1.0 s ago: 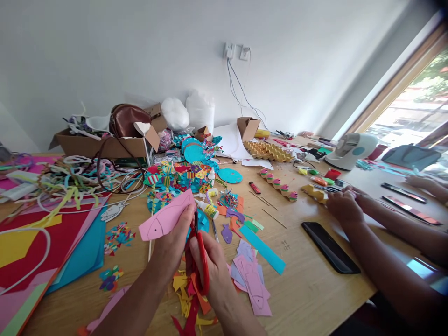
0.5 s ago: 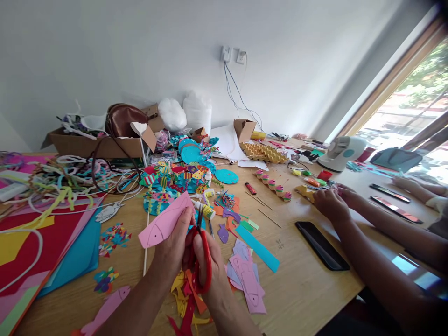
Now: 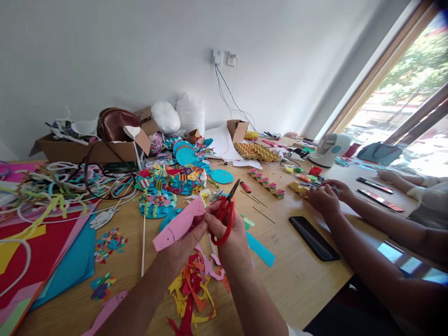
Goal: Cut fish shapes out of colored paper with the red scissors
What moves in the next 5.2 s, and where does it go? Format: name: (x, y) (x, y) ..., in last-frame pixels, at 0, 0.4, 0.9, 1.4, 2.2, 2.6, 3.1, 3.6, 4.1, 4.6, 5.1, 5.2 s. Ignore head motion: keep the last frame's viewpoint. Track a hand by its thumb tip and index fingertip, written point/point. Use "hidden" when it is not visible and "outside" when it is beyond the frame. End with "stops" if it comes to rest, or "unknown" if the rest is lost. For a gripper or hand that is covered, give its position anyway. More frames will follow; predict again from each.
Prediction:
red scissors: (225, 213) (224, 207) (216, 240) (211, 250) (211, 250) (213, 254) (216, 263) (220, 268) (229, 258) (215, 257) stops
pink paper fish: (179, 225) (187, 230) (181, 235) (182, 241) (185, 244) (183, 248) (175, 257) (174, 258) (189, 223) (176, 222) stops
left hand: (203, 222)/(199, 216) (198, 228)/(201, 226) (199, 215)/(196, 223) (199, 217)/(195, 228) (201, 220)/(199, 227) (201, 226)/(199, 233) (201, 237)/(200, 245) (204, 241)/(197, 249) (189, 218)/(194, 219) (200, 220)/(196, 235) (200, 220)/(200, 228) (201, 219)/(200, 228)
right hand: (205, 214)/(212, 211) (207, 223)/(212, 218) (202, 231)/(208, 247) (196, 241)/(205, 262) (197, 239)/(208, 261) (197, 249)/(209, 268) (201, 261)/(213, 280) (205, 265)/(223, 287) (218, 245)/(220, 274) (203, 245)/(205, 273) stops

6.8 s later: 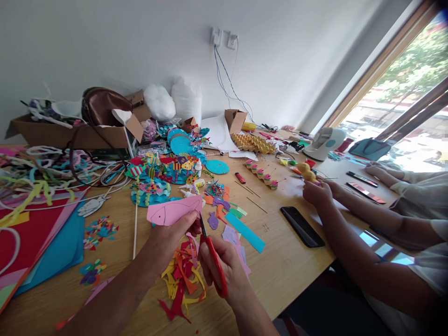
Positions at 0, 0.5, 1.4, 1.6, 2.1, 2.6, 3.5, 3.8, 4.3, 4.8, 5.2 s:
red scissors: (210, 250) (211, 254) (211, 258) (210, 257) (211, 260) (211, 262) (230, 216) (222, 210) (224, 231) (213, 246) (216, 251)
pink paper fish: (175, 211) (175, 211) (178, 214) (178, 213) (179, 214) (182, 214) (185, 221) (190, 226) (180, 223) (183, 223) (194, 236)
left hand: (198, 213)/(200, 222) (196, 218)/(199, 228) (195, 224)/(195, 238) (192, 223)/(193, 236) (195, 228)/(193, 241) (194, 228)/(192, 242) (202, 226)/(203, 233) (189, 218)/(195, 216) (191, 204)/(186, 212) (195, 204)/(191, 212) (204, 214)/(203, 218)
right hand: (199, 240)/(204, 265) (195, 249)/(206, 270) (195, 255)/(211, 275) (195, 254)/(210, 275) (195, 257)/(210, 277) (195, 258)/(214, 278) (208, 218)/(216, 216) (204, 220)/(212, 218) (212, 218)/(219, 239) (199, 240)/(205, 258) (200, 240)/(205, 259)

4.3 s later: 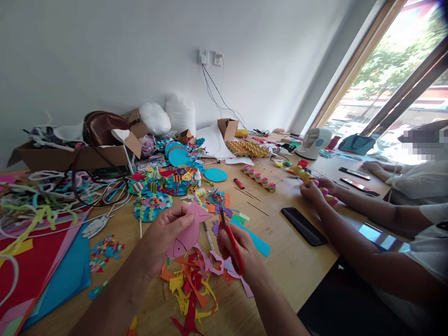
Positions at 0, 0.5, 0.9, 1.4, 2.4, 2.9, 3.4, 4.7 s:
red scissors: (230, 237) (220, 253) (224, 257) (225, 261) (224, 265) (223, 266) (225, 268) (224, 277)
pink paper fish: (188, 233) (191, 233) (202, 245) (201, 249) (200, 255) (197, 258) (195, 262) (187, 272)
left hand: (197, 214)/(192, 222) (200, 214)/(197, 222) (210, 222)/(209, 227) (210, 222)/(211, 231) (212, 228)/(214, 233) (213, 230)/(208, 241) (214, 234)/(209, 246) (212, 252)/(209, 260)
right hand: (217, 225)/(225, 245) (207, 248)/(215, 265) (208, 248)/(214, 267) (209, 251)/(217, 270) (210, 251)/(217, 276) (205, 255)/(218, 277) (207, 259)/(222, 281) (207, 276)/(225, 292)

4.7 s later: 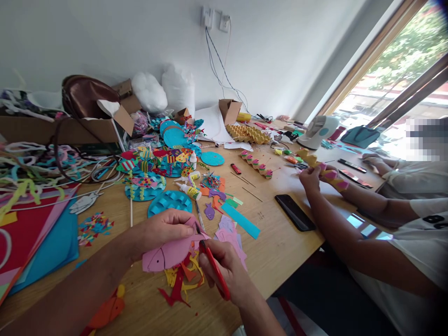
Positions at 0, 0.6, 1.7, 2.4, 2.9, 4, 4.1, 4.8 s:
red scissors: (210, 258) (211, 262) (215, 234) (204, 204) (185, 220) stops
pink paper fish: (171, 252) (168, 254) (171, 251) (175, 202) (154, 223) stops
left hand: (199, 234)/(196, 242) (195, 238)/(185, 245) (187, 242)/(169, 246) (159, 189)/(168, 194) (170, 221)/(167, 226) (159, 221)/(164, 224) (158, 221)/(164, 224) (159, 223)/(162, 231)
right hand: (193, 256)/(210, 271) (193, 256)/(213, 271) (193, 246)/(201, 242) (187, 208)/(195, 207) (170, 226)/(176, 224) (171, 225)/(177, 227) stops

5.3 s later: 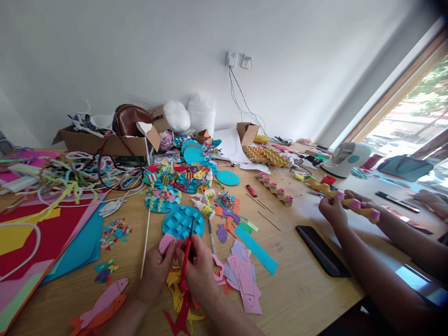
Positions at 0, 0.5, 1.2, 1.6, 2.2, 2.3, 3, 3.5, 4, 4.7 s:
red scissors: (187, 252) (196, 242) (191, 246) (194, 244) (196, 243) (195, 243) (220, 235) (222, 246) (220, 239) (219, 253)
pink paper fish: (168, 244) (170, 239) (169, 241) (169, 244) (169, 246) (169, 246) (185, 237) (196, 240) (192, 230) (186, 214)
left hand: (177, 240)/(179, 249) (177, 239)/(181, 246) (177, 240)/(182, 245) (177, 243)/(182, 250) (176, 245)/(178, 256) (176, 246)/(178, 257) (192, 242)/(190, 253) (196, 240)/(194, 255) unknown
right hand: (179, 248)/(182, 253) (189, 240)/(191, 246) (186, 244)/(188, 249) (188, 242)/(190, 249) (190, 239)/(192, 246) (189, 239)/(191, 247) (202, 235)/(207, 238) (199, 256)/(209, 251) (200, 245)/(207, 245) (205, 246)/(208, 261)

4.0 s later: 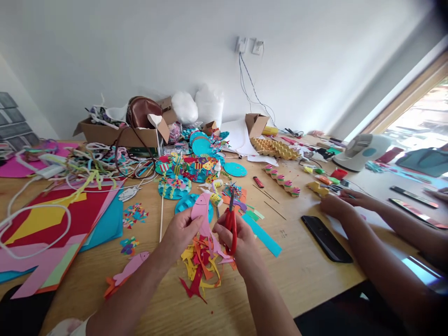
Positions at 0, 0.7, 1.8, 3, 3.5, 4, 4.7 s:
red scissors: (230, 220) (229, 232) (218, 251) (220, 253) (219, 252) (220, 255) (220, 256)
pink paper fish: (205, 212) (199, 199) (200, 197) (202, 200) (203, 201) (206, 204) (208, 206)
right hand: (213, 225)/(219, 226) (217, 225)/(220, 238) (204, 245)/(217, 266) (207, 246)/(217, 267) (207, 247)/(217, 268) (207, 248)/(219, 269) (208, 251)/(219, 271)

